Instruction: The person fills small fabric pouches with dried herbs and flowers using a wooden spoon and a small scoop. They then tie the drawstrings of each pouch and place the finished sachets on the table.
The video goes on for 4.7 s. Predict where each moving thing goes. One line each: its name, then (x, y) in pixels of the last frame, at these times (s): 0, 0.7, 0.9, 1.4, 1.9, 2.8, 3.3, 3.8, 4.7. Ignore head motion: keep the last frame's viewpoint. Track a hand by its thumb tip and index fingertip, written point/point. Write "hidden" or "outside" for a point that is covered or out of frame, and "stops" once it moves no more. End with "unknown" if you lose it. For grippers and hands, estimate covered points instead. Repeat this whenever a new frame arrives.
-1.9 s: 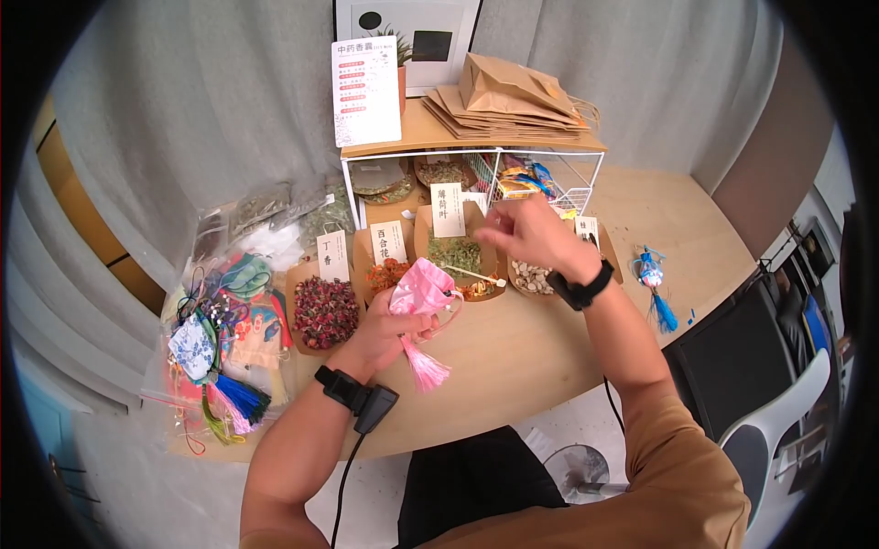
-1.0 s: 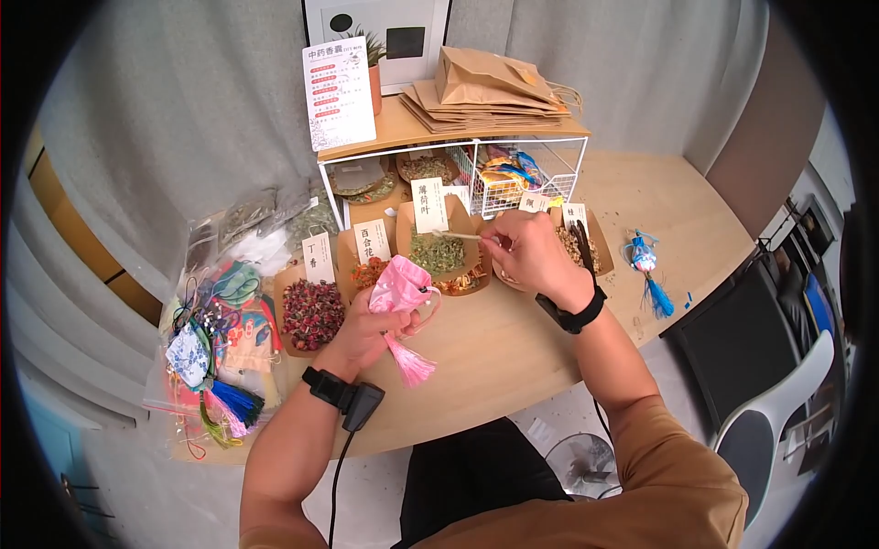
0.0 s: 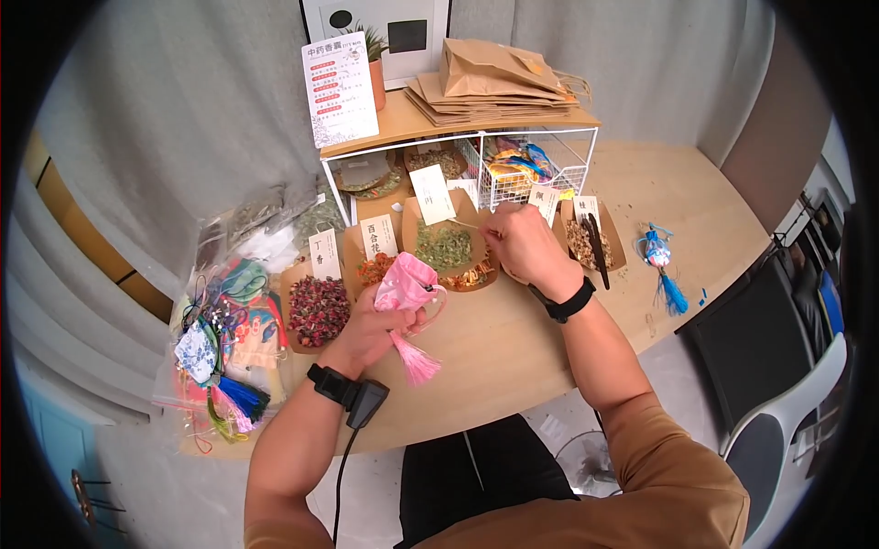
small wooden spoon: (468, 225) (479, 226) (482, 225) (475, 233) (468, 246) (469, 224) (467, 226) (475, 224) (478, 222)
right hand: (497, 234)/(496, 235) (509, 211)/(510, 206) (511, 209)/(510, 204) (501, 219)/(502, 221) (492, 230)/(498, 248) (501, 211)/(498, 219) (499, 212)/(497, 222) (501, 214)/(499, 223) (508, 210)/(506, 206)

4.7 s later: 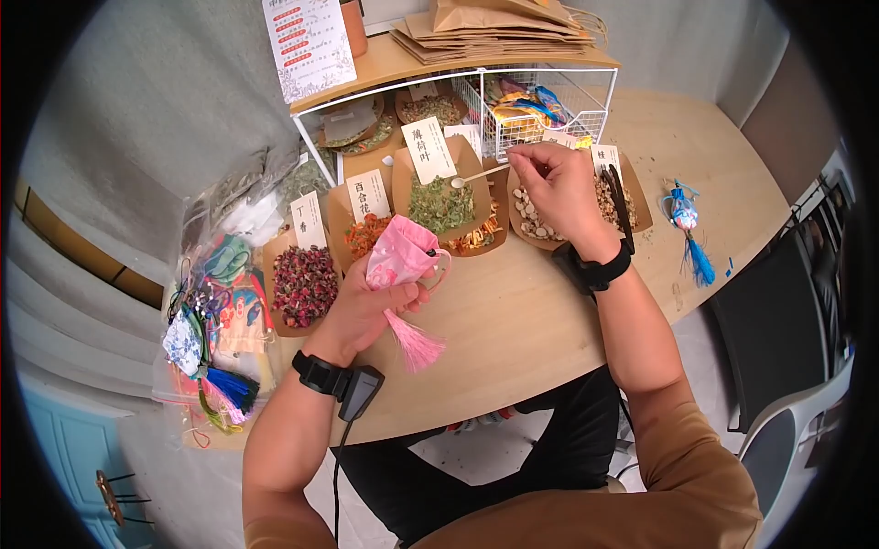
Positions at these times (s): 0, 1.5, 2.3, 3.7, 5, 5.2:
small wooden spoon: (479, 174) (453, 211) (465, 200) (471, 176) (466, 186) (464, 182)
right hand: (516, 159)/(514, 154) (495, 183)/(483, 182) (495, 181)/(497, 197) (511, 157)/(503, 160) (502, 168)/(504, 178) (508, 165)/(503, 170)

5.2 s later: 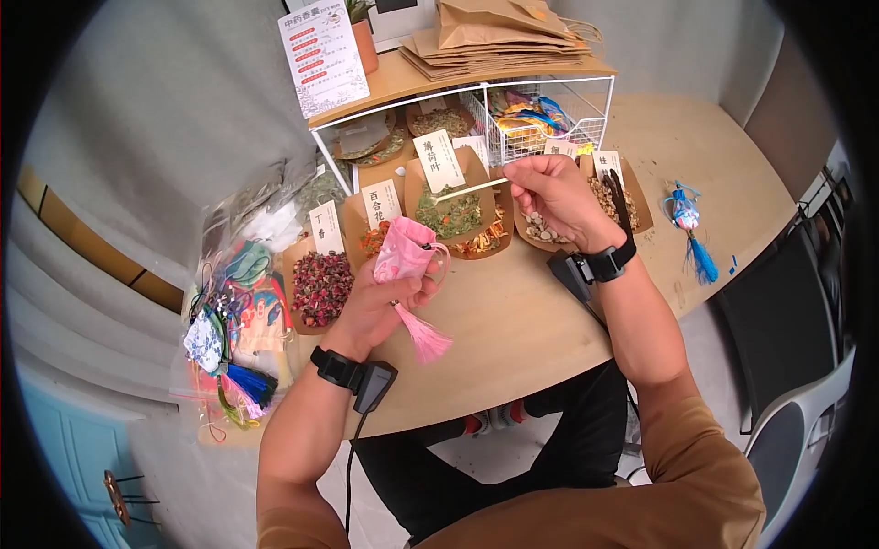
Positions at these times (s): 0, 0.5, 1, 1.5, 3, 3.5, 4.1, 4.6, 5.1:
small wooden spoon: (470, 189) (455, 196) (478, 194) (469, 210) (457, 211) (480, 176) (482, 201) (471, 210) (476, 186)
left hand: (418, 280)/(427, 258) (423, 283)/(432, 259) (407, 275)/(427, 260) (397, 274)/(422, 257) (422, 284)/(430, 255) stops
right hand: (509, 172)/(505, 178) (503, 173)/(492, 173) (508, 177)/(509, 184) (497, 189)/(499, 199) (498, 187)/(488, 189) (511, 167)/(509, 162) (508, 177)/(507, 185) (495, 190)/(500, 199) (509, 172)/(512, 179)

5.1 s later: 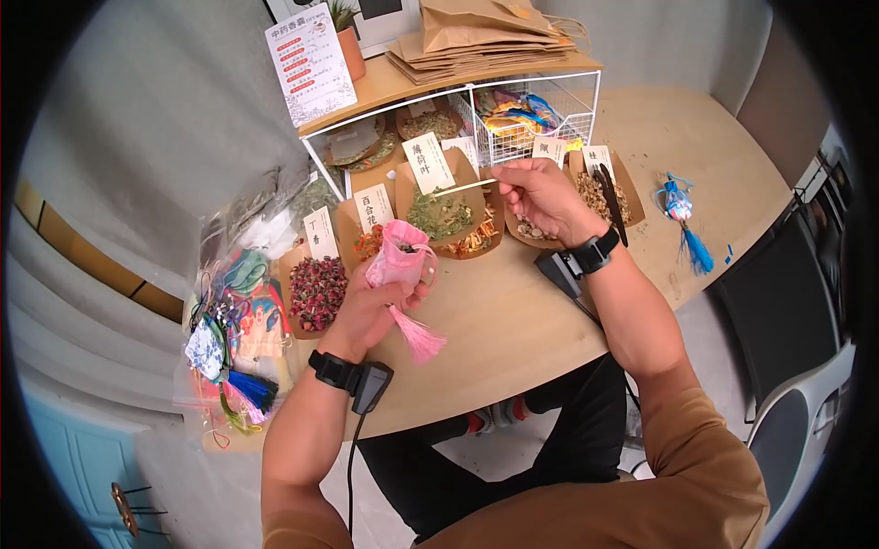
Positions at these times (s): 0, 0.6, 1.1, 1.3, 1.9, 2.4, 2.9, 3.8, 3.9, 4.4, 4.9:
small wooden spoon: (464, 187) (443, 188) (455, 202) (456, 206) (462, 191) (443, 214) (469, 190) (457, 201) (459, 196) (442, 215) (457, 190)
right hand: (496, 171)/(500, 178) (494, 169)/(482, 170) (485, 191)/(484, 202) (484, 193)/(482, 202) (497, 178)/(490, 184) (482, 193)/(471, 197) (496, 176)/(497, 181) (488, 186)/(487, 192) (490, 184)/(487, 190) (484, 194)/(473, 197) (493, 166)/(487, 170)

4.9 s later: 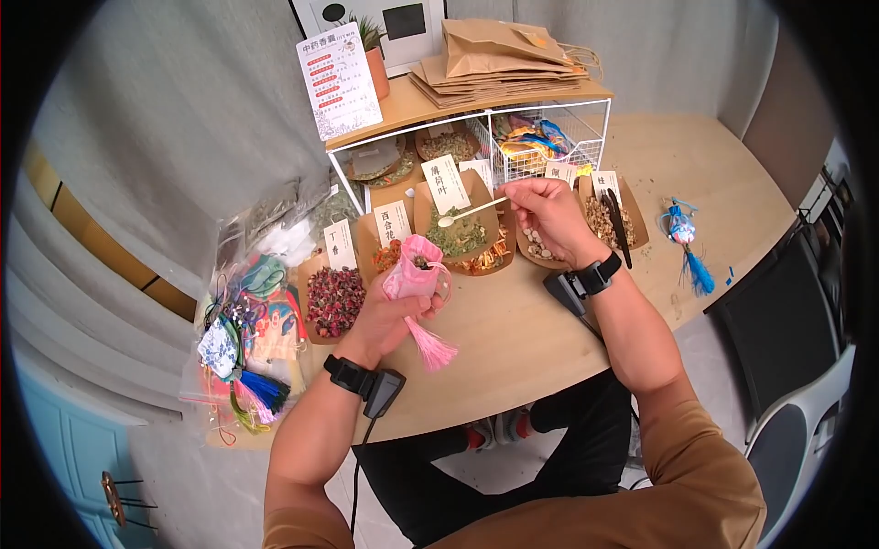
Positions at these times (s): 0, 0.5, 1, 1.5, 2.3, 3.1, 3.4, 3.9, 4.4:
small wooden spoon: (474, 210) (485, 210) (486, 212) (479, 225) (482, 219) (473, 227) (473, 215) (475, 231) (475, 227)
left hand: (429, 301)/(434, 268) (430, 307)/(428, 271) (396, 278)/(424, 264) (411, 283)/(425, 265) (427, 306)/(429, 267) (432, 299)/(431, 271) stops
right hand: (508, 189)/(502, 192) (511, 192)/(505, 195) (512, 195)/(507, 196) (506, 201)/(504, 209) (509, 199)/(506, 204) (498, 213)/(497, 220) stops

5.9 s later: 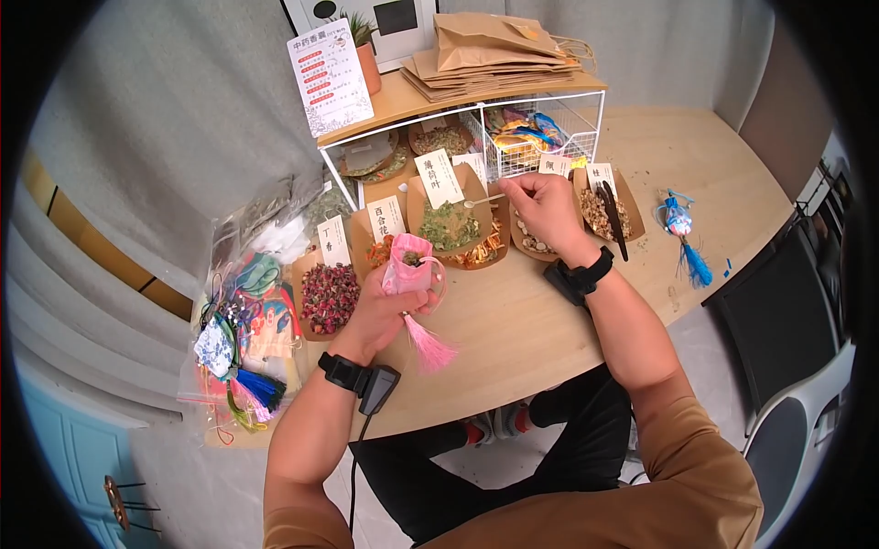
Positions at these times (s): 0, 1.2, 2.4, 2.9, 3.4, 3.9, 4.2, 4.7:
small wooden spoon: (483, 200) (474, 222) (449, 233) (469, 207) (471, 214) (469, 224) (468, 226) (470, 211)
right hand: (502, 183)/(505, 189) (493, 197)/(493, 212) (491, 208)/(478, 215) (500, 185)/(494, 195) (495, 193)/(495, 204) (493, 200)/(496, 213) (491, 202)/(494, 211) (497, 192)/(503, 203)

